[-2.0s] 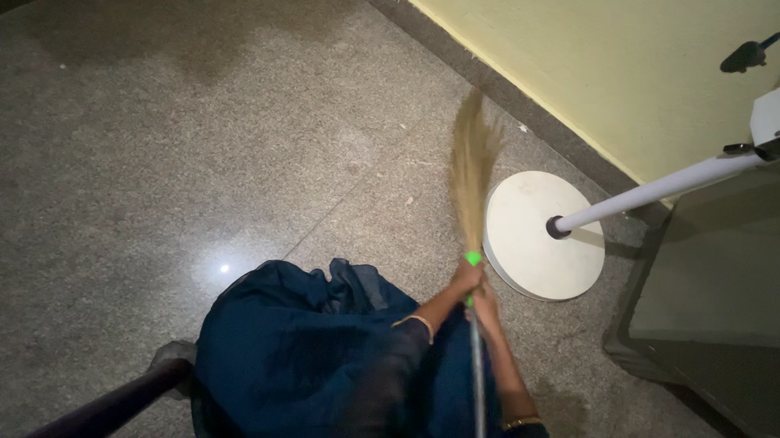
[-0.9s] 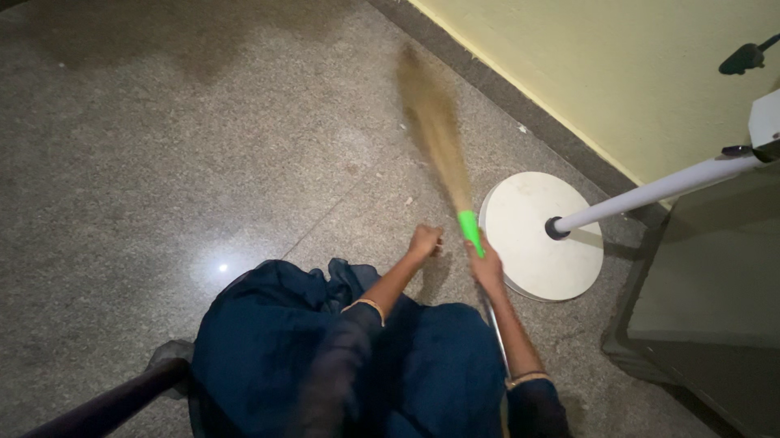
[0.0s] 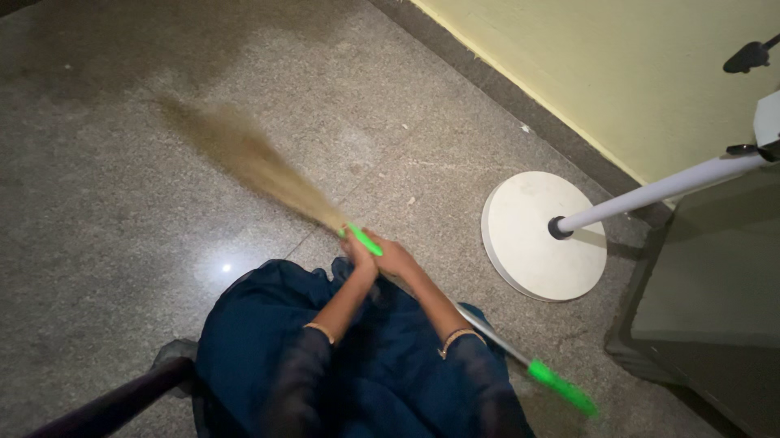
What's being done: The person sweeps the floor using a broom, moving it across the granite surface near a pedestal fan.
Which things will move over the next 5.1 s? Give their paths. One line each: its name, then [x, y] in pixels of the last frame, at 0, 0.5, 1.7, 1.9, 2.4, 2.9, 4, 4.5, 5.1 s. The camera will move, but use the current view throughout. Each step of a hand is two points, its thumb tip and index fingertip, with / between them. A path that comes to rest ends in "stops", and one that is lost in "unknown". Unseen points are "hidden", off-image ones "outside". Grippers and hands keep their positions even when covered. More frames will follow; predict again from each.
grass broom with green and steel handle: [356, 232] [393, 210] [324, 239] [357, 220] [479, 247] [389, 231] [457, 240] [356, 232] [437, 215]
left hand: [339, 221]/[346, 223] [396, 205]/[397, 204] [341, 238]/[335, 233] [374, 224]/[368, 220] [489, 251]/[484, 254] [401, 229]/[396, 235] [468, 240]/[465, 240] [352, 226]/[357, 230] [446, 214]/[447, 216]
right hand: [365, 247]/[366, 226] [414, 238]/[413, 220] [352, 252]/[345, 238] [377, 245]/[376, 228] [475, 263]/[474, 259] [398, 243]/[396, 235] [461, 258]/[463, 251] [370, 251]/[372, 233] [439, 238]/[446, 222]

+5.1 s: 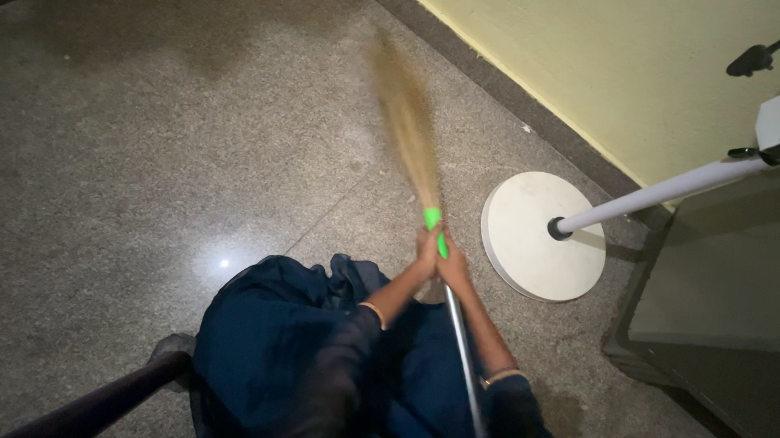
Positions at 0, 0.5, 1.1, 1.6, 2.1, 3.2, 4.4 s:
grass broom with green and steel handle: [433, 219] [421, 230] [378, 231] [427, 225] [357, 236] [371, 234] [452, 243]
left hand: [441, 218]/[442, 220] [422, 223]/[419, 230] [377, 226]/[375, 227] [431, 225]/[427, 230] [364, 230]/[365, 235] [380, 254]/[386, 225] [460, 261]/[465, 253]
right hand: [434, 241]/[441, 225] [422, 254]/[426, 236] [400, 260]/[403, 234] [436, 256]/[437, 238] [385, 267]/[382, 245] [376, 258]/[374, 250] [453, 272]/[451, 271]

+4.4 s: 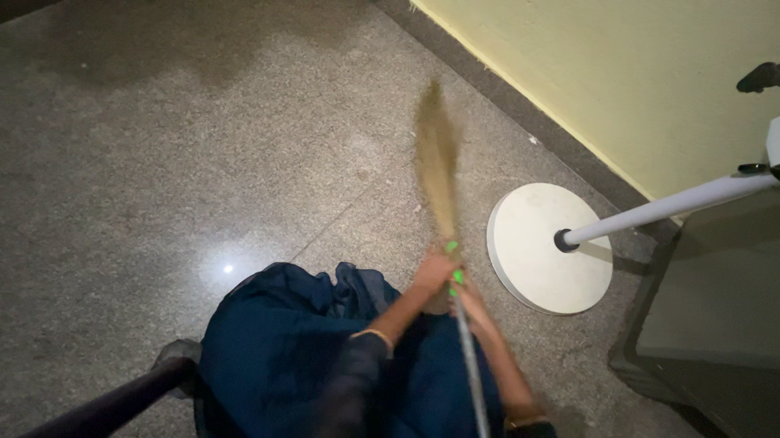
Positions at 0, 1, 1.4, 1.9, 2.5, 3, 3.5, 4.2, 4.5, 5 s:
grass broom with green and steel handle: [452, 249] [444, 250] [475, 272] [332, 243] [431, 222] [446, 228] [316, 257] [485, 247] [457, 234] [326, 253]
left hand: [460, 268]/[465, 260] [449, 273]/[454, 263] [480, 295]/[485, 279] [340, 251]/[337, 245] [411, 244]/[431, 223] [437, 239]/[443, 252] [334, 255]/[343, 255] [489, 255]/[499, 272] [461, 242]/[470, 257] [331, 255]/[353, 254]
right hand: [453, 279]/[451, 278] [446, 293]/[447, 281] [475, 305]/[472, 297] [345, 287]/[353, 264] [440, 267]/[440, 253] [449, 260]/[446, 250] [354, 278]/[346, 258] [482, 278]/[479, 276] [461, 271]/[463, 255] [364, 278]/[357, 253]

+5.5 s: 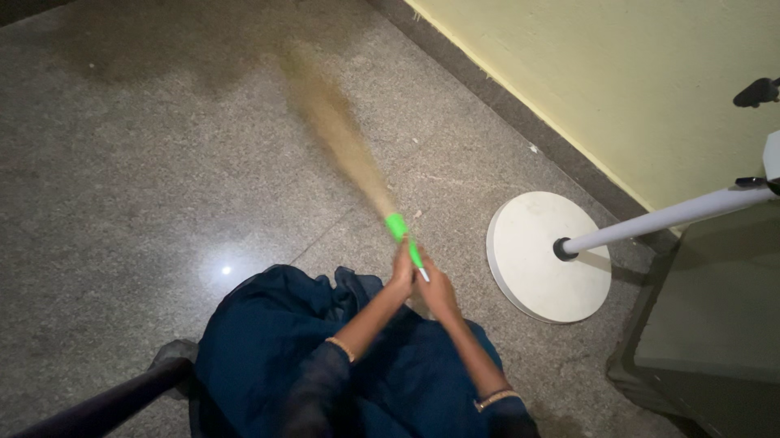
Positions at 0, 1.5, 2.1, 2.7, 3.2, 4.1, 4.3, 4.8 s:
grass broom with green and steel handle: [396, 226] [395, 221] [435, 237] [333, 248] [494, 242] [358, 244] [367, 239] [509, 246]
left hand: [404, 235]/[416, 240] [412, 225]/[414, 229] [452, 244]/[454, 251] [344, 253]/[353, 256] [464, 267]/[459, 264] [447, 204]/[443, 203] [433, 194]/[428, 190] [440, 223]/[429, 211]
right hand: [414, 270]/[417, 252] [418, 258]/[418, 250] [456, 274]/[458, 268] [369, 286]/[365, 272] [495, 277]/[507, 261] [382, 278]/[384, 253] [406, 279]/[409, 267] [503, 279]/[519, 268]

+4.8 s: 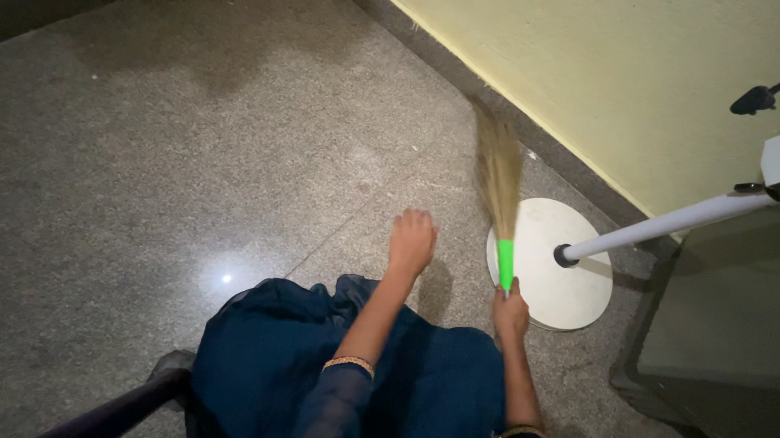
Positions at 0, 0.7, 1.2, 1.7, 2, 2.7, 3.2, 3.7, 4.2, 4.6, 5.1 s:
grass broom with green and steel handle: [506, 253] [354, 249] [419, 233] [478, 251] [383, 256] [456, 235] [444, 250] [327, 268] [421, 241] [487, 250] [418, 232]
left hand: [437, 229]/[426, 217] [343, 238]/[354, 254] [354, 241]/[359, 248] [377, 245]/[383, 252] [365, 250]/[373, 258] [373, 244]/[383, 252] [376, 245]/[387, 253] [322, 262]/[326, 265] [373, 254]/[372, 249] [393, 250]/[392, 245] [389, 228]/[376, 236]
right hand: [499, 286]/[515, 276] [371, 287]/[377, 264] [431, 277]/[443, 261] [480, 287]/[495, 276] [400, 294]/[411, 273] [456, 279]/[467, 263] [448, 286]/[457, 275] [362, 299]/[361, 276] [429, 288]/[441, 268] [482, 288]/[494, 277] [430, 269]/[435, 257]

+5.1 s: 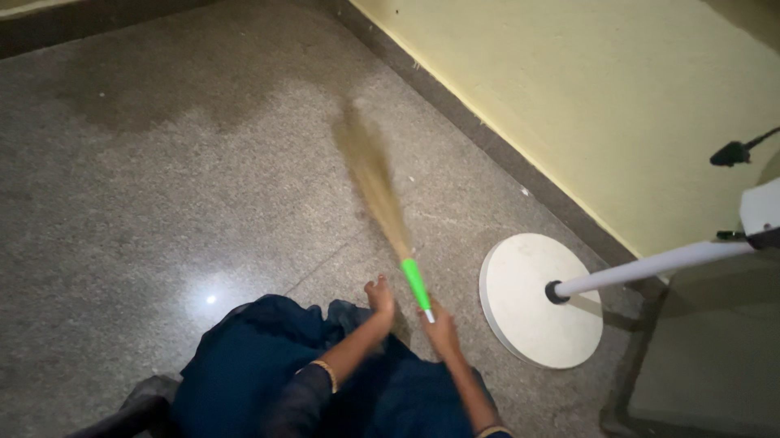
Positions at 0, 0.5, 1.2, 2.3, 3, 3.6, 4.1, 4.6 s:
grass broom with green and steel handle: [411, 271] [348, 264] [448, 220] [336, 242] [437, 143] [300, 215] [277, 186] [420, 139]
left hand: [382, 267]/[369, 274] [341, 259]/[337, 259] [384, 251]/[376, 260] [357, 259]/[370, 264] [378, 191]/[385, 195] [316, 226]/[336, 231] [302, 212]/[312, 214] [315, 201]/[322, 199]
right hand: [422, 309]/[427, 298] [375, 305]/[379, 281] [451, 240]/[458, 226] [373, 258]/[364, 229] [459, 161]/[455, 164] [332, 239]/[325, 236] [315, 215]/[304, 210] [437, 150]/[442, 164]

